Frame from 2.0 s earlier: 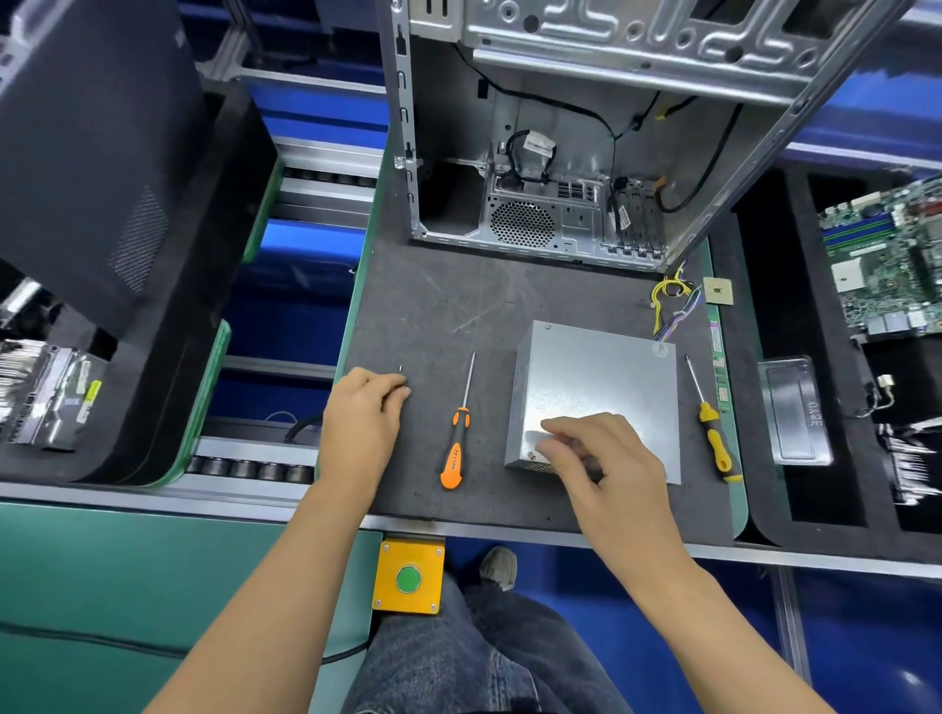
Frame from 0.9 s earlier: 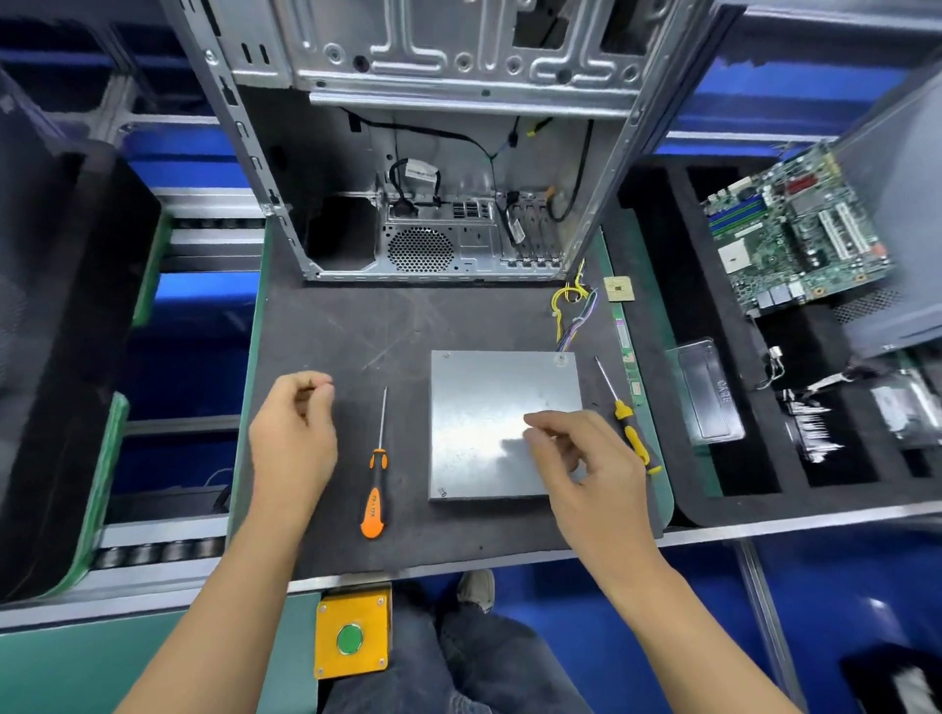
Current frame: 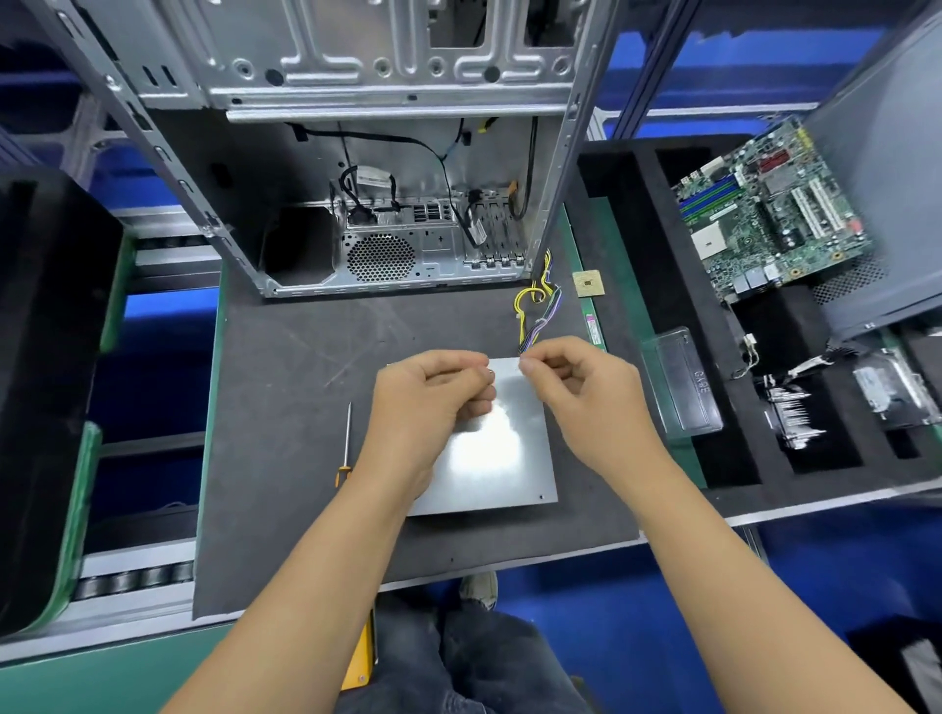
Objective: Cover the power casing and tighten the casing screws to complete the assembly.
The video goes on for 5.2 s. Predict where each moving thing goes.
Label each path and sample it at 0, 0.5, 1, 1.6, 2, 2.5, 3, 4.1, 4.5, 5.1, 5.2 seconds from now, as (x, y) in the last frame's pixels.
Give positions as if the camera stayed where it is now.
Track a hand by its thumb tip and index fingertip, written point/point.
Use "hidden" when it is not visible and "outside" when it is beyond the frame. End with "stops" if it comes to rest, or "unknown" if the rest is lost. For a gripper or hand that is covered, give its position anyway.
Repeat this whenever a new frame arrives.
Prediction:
yellow and black screwdriver: (583, 414) (583, 414) (583, 414) (583, 414) (583, 414) (583, 414) (583, 414) (583, 414) (613, 425) (712, 480) (705, 505)
left hand: (482, 376)/(484, 367) (467, 381)/(468, 369) (466, 381)/(468, 372) (490, 377)/(495, 387) (523, 417)/(533, 435) (518, 429)/(536, 454) (478, 504)/(477, 484) (517, 502)/(518, 492) (534, 496)/(534, 496) (532, 492)/(530, 487) (533, 492)/(529, 487)
right hand: (529, 364)/(522, 364) (530, 356)/(524, 359) (532, 352)/(516, 348) (511, 395)/(510, 363) (534, 422)/(533, 424) (540, 442)/(537, 441) (554, 502)/(555, 500) (559, 498)/(569, 484) (600, 454)/(625, 434) (792, 447)/(763, 453) (773, 462)/(755, 470)

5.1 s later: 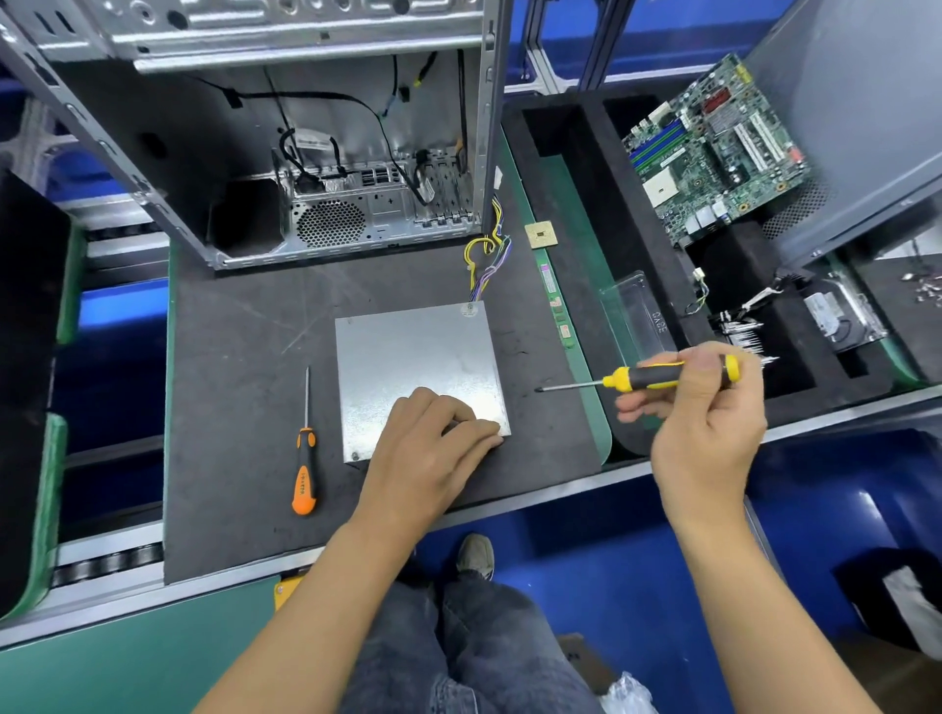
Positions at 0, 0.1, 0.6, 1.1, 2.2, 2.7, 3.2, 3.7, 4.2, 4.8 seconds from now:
yellow and black screwdriver: (636, 378) (622, 395) (589, 416) (581, 411) (524, 405) (517, 408) (516, 398) (497, 381) (515, 367) (516, 380)
left hand: (485, 428)/(484, 424) (486, 428)/(483, 424) (487, 428)/(484, 423) (492, 430)/(484, 427) (496, 433)/(491, 427) (497, 431)/(492, 427) (515, 419)/(503, 420) (521, 404)/(515, 410) (538, 402)/(536, 362) (523, 404)/(526, 357)
right hand: (711, 342)/(687, 353) (689, 353)/(674, 364) (635, 374)/(627, 380) (611, 380)/(609, 382) (531, 391)/(516, 372) (493, 364)/(545, 359) (531, 390)/(512, 350) (483, 383)/(469, 350) (479, 368)/(556, 340) (509, 361)/(510, 349)

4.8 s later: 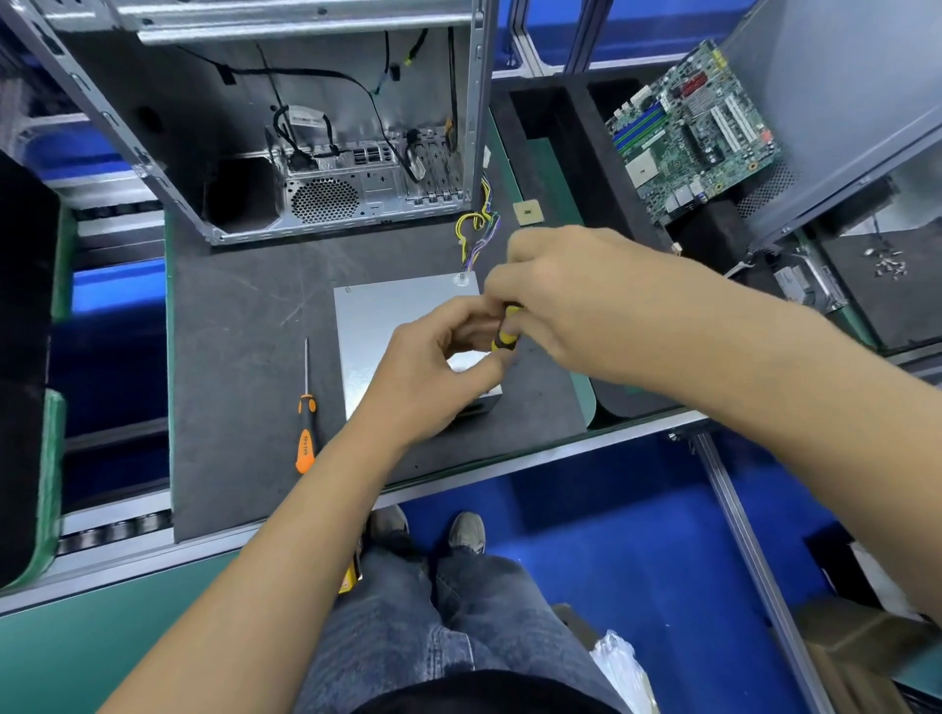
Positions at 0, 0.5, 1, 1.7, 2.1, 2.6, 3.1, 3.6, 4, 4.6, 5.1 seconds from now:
yellow and black screwdriver: (506, 334) (508, 336) (488, 308) (503, 309) (519, 214) (531, 201) (523, 204) (498, 196) (475, 200) (474, 209) (478, 211)
left hand: (513, 356)/(515, 311) (521, 360)/(499, 332) (501, 338)/(496, 296) (521, 346)/(509, 300) (478, 281)/(470, 235) (459, 274)/(462, 274) (459, 273)/(462, 274) (461, 273)/(462, 276) (459, 272)/(458, 276) (455, 280)/(455, 280) (460, 281)/(460, 273)
right hand: (501, 313)/(501, 303) (469, 296)/(535, 272) (481, 303)/(484, 271) (472, 328)/(500, 297) (525, 189)/(525, 164) (549, 172)/(550, 150) (541, 176)/(540, 153) (506, 181)/(494, 150) (452, 180)/(476, 163) (476, 198)/(462, 183) (465, 195)/(479, 186)

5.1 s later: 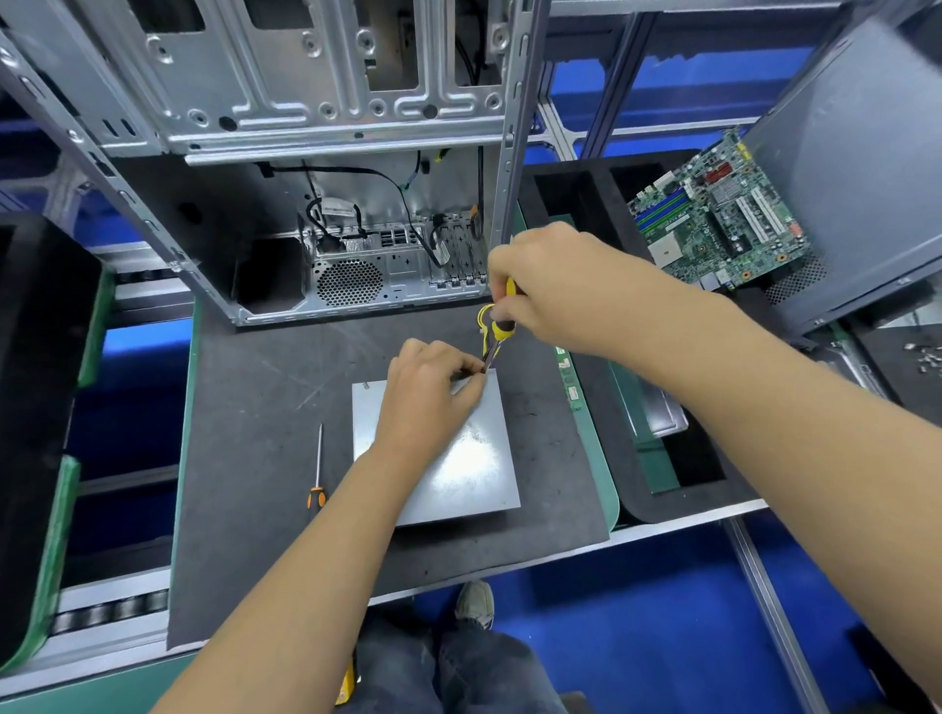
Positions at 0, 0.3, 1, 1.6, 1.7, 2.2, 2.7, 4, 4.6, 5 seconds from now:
yellow and black screwdriver: (502, 324) (493, 331) (497, 328) (495, 325) (492, 325) (488, 318) (496, 323) (497, 310) (437, 325) (433, 322)
left hand: (480, 377)/(480, 369) (505, 344)/(494, 324) (524, 339)/(511, 322) (521, 337)/(515, 308) (520, 331)/(518, 301) (499, 337)/(510, 334) (518, 341)/(510, 309) (449, 341)/(429, 277) (358, 386)/(367, 379) (363, 387)/(370, 379)
right hand: (489, 309)/(503, 299) (479, 300)/(505, 278) (509, 299)/(496, 277) (509, 278)/(507, 276) (506, 283)/(517, 270) (506, 298)/(487, 289) (494, 280)/(519, 265) (484, 303)/(495, 285) (458, 295)/(465, 292) (451, 292)/(461, 290)

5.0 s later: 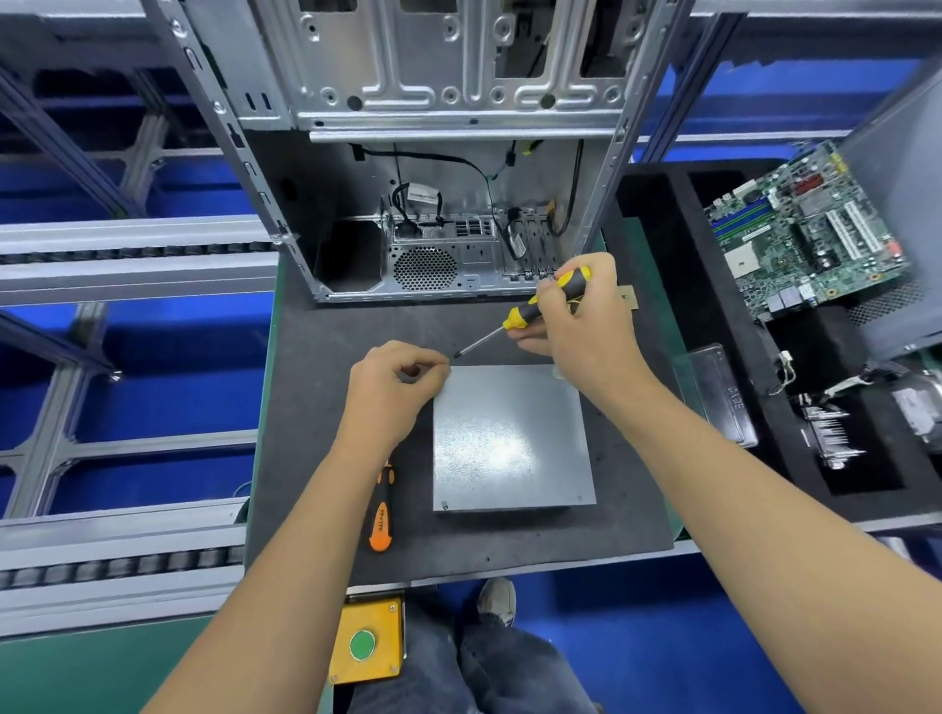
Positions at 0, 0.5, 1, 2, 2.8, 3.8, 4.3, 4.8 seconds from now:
yellow and black screwdriver: (525, 312) (522, 313) (527, 312) (517, 321) (518, 287) (472, 298) (456, 297) (444, 309)
left hand: (443, 371)/(454, 363) (446, 367)/(451, 364) (443, 371)/(445, 361) (443, 370)/(445, 360) (449, 358)/(443, 335) (445, 373)/(444, 340) (453, 371)/(450, 358) (457, 333)/(443, 324)
right hand: (548, 284)/(557, 282) (537, 281)/(548, 280) (548, 281)/(558, 280) (530, 293)/(542, 287) (507, 295)/(525, 292) (451, 323)/(479, 297) (446, 293)/(422, 240) (432, 297)/(416, 279)

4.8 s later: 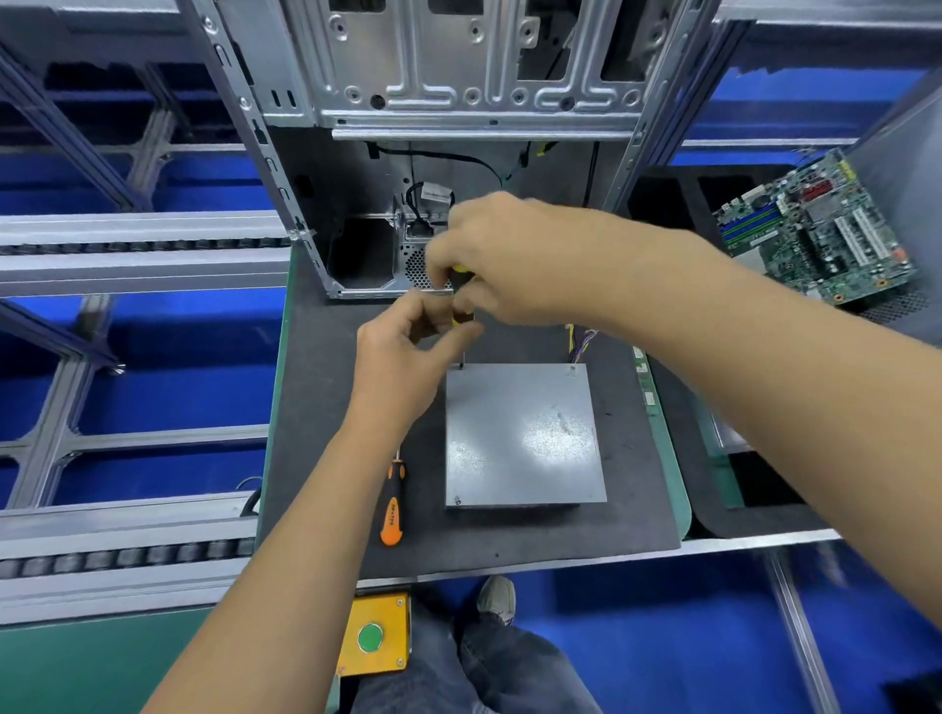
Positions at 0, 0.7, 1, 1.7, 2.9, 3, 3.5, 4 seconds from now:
yellow and black screwdriver: (462, 306) (481, 311) (469, 313) (469, 312) (471, 316) stops
left hand: (473, 330)/(460, 321) (483, 326)/(483, 296) (489, 328)/(466, 314) (498, 326)/(480, 300) (487, 325)/(471, 292) (498, 326)/(473, 289) (489, 324)/(464, 270) (506, 335)/(469, 263)
right hand: (451, 294)/(436, 276) (498, 295)/(480, 294) (454, 290)/(472, 272) (478, 264)/(489, 257) (482, 281)/(459, 279) (487, 257)/(481, 260) (472, 294)/(454, 273) (461, 283)/(488, 268)

